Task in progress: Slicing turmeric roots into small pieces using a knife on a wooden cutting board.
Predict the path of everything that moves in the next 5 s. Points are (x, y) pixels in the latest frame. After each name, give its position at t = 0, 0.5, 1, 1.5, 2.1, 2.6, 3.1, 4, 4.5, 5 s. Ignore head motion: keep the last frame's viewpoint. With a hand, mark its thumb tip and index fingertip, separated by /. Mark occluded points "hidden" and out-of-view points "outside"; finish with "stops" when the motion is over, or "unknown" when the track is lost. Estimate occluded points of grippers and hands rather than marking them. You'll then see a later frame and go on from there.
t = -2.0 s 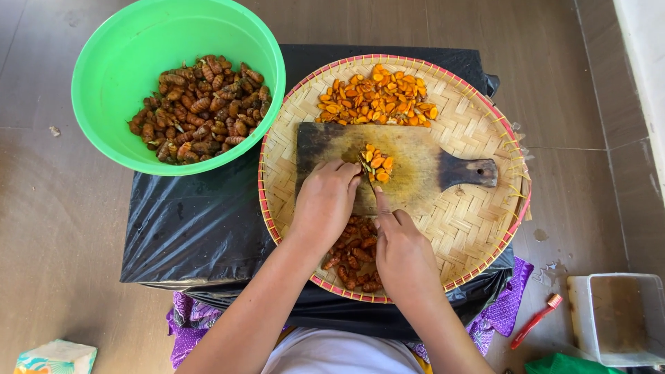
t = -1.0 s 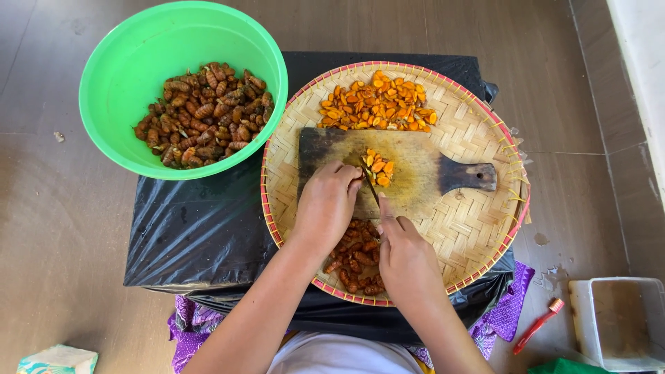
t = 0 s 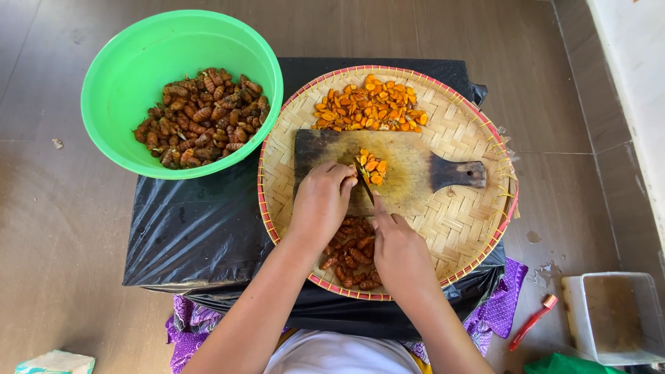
small kitchen knife: (367, 187) (366, 189) (362, 175) (366, 189) (360, 175) (368, 189) (374, 183) (391, 196) (388, 186) (373, 190)
right hand: (382, 227)/(375, 198) (375, 237)/(375, 193) (369, 215)/(370, 181) (378, 230)/(374, 196) (369, 213)/(367, 181) (382, 234)/(376, 199) (391, 222)/(381, 186) (410, 235)/(416, 187) (400, 203)/(395, 186) (384, 213)/(381, 196)

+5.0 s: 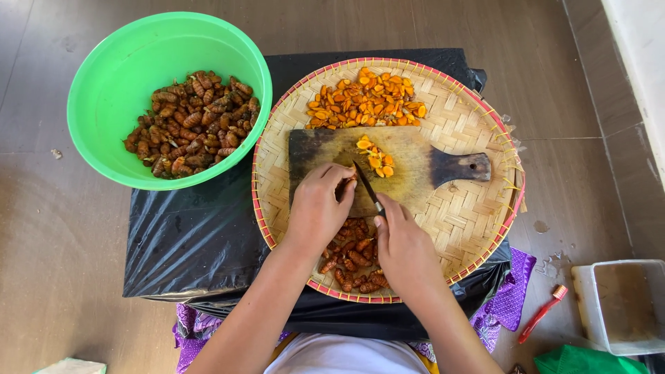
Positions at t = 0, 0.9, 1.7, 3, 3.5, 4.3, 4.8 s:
small kitchen knife: (371, 191) (360, 174) (357, 175) (357, 175) (364, 187) (361, 182) (365, 186)
right hand: (383, 215)/(380, 196) (370, 221)/(369, 181) (371, 225)/(365, 183) (367, 218)/(362, 188) (376, 230)/(371, 189) (372, 224)/(366, 187) (374, 227)/(372, 189)

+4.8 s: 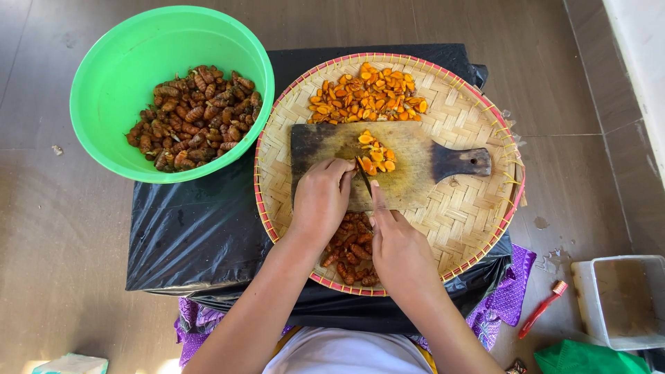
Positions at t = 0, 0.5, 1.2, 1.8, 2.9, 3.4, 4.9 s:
small kitchen knife: (367, 181) (361, 167) (367, 184) (365, 177) (367, 185) (366, 182) (366, 197)
left hand: (348, 172)/(351, 168) (351, 172)/(352, 167) (350, 175)/(351, 170) (347, 177)/(348, 170) (347, 178)/(348, 171) (347, 177)/(347, 169) (344, 172)/(344, 155)
right hand: (376, 221)/(374, 184) (370, 207)/(366, 173) (376, 223)/(374, 185) (375, 220)/(375, 180) (378, 234)/(377, 189) (377, 231)/(378, 186) (397, 238)/(382, 203)

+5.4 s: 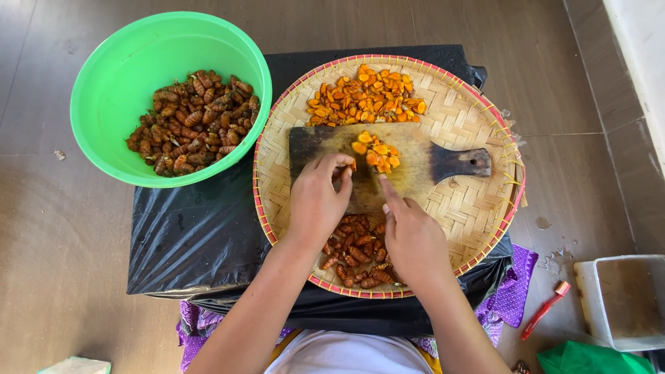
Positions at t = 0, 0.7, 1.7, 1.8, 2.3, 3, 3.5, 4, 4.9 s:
small kitchen knife: (378, 179) (367, 181) stops
left hand: (346, 172)/(347, 164) (346, 178)/(349, 172) (346, 175)/(347, 171) (346, 174)/(348, 170) (351, 174)/(348, 172) stops
right hand: (394, 211)/(383, 180) (380, 231)/(377, 187) (378, 232)/(377, 189) (379, 228)/(378, 185) (380, 221)/(374, 190) (378, 233)/(375, 193) (370, 228)/(373, 185) (383, 231)/(380, 188) (373, 229)/(377, 190)

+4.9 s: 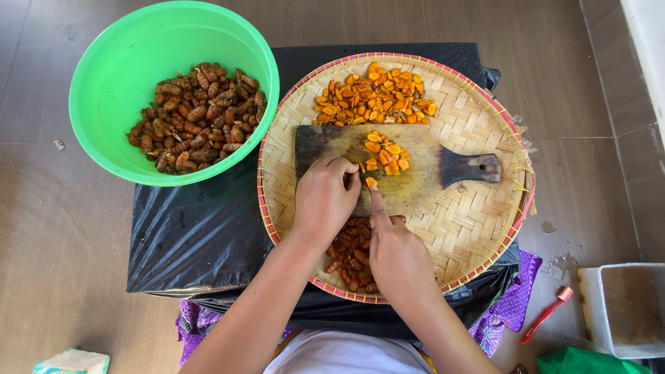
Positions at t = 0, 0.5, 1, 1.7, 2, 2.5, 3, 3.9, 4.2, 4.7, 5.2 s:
right hand: (376, 230)/(380, 191) (390, 217)/(386, 188) (381, 221)/(375, 186) (386, 224)/(380, 194) (378, 226)/(373, 192) (379, 222)/(375, 190) (384, 213)/(378, 185) (386, 217)/(380, 183) (384, 231)/(380, 187) (382, 218)/(377, 189) (387, 225)/(379, 190)

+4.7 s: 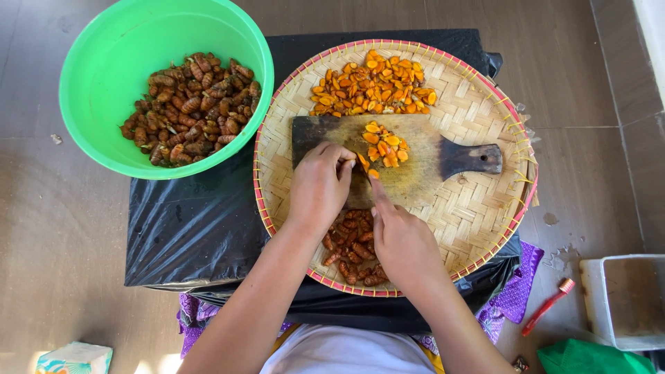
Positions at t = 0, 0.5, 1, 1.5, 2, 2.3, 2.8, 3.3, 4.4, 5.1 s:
small kitchen knife: (367, 173) (366, 178) (366, 175) (374, 181) (366, 177) (369, 182) (368, 183) (366, 178) (372, 196) (390, 158)
turmeric root piece: (352, 161) (350, 161) (351, 161) (351, 163) (353, 164) (351, 164) (351, 164) (350, 161) (345, 160) (340, 154)
left hand: (350, 164)/(350, 162) (347, 164)/(347, 161) (349, 165)/(349, 162) (347, 163)/(348, 164) (348, 166)/(347, 165) (347, 166)/(345, 166) (347, 165)/(344, 165) (347, 164)/(345, 164) (340, 158)/(339, 157) (329, 165)/(343, 152)
right hand: (379, 209)/(374, 180) (384, 216)/(376, 181) (381, 204)/(372, 176) (391, 216)/(382, 182) (382, 209)/(372, 180) (386, 215)/(377, 185) (384, 217)/(376, 185) (384, 213)/(376, 180) (391, 225)/(385, 201) (409, 175)/(401, 159)

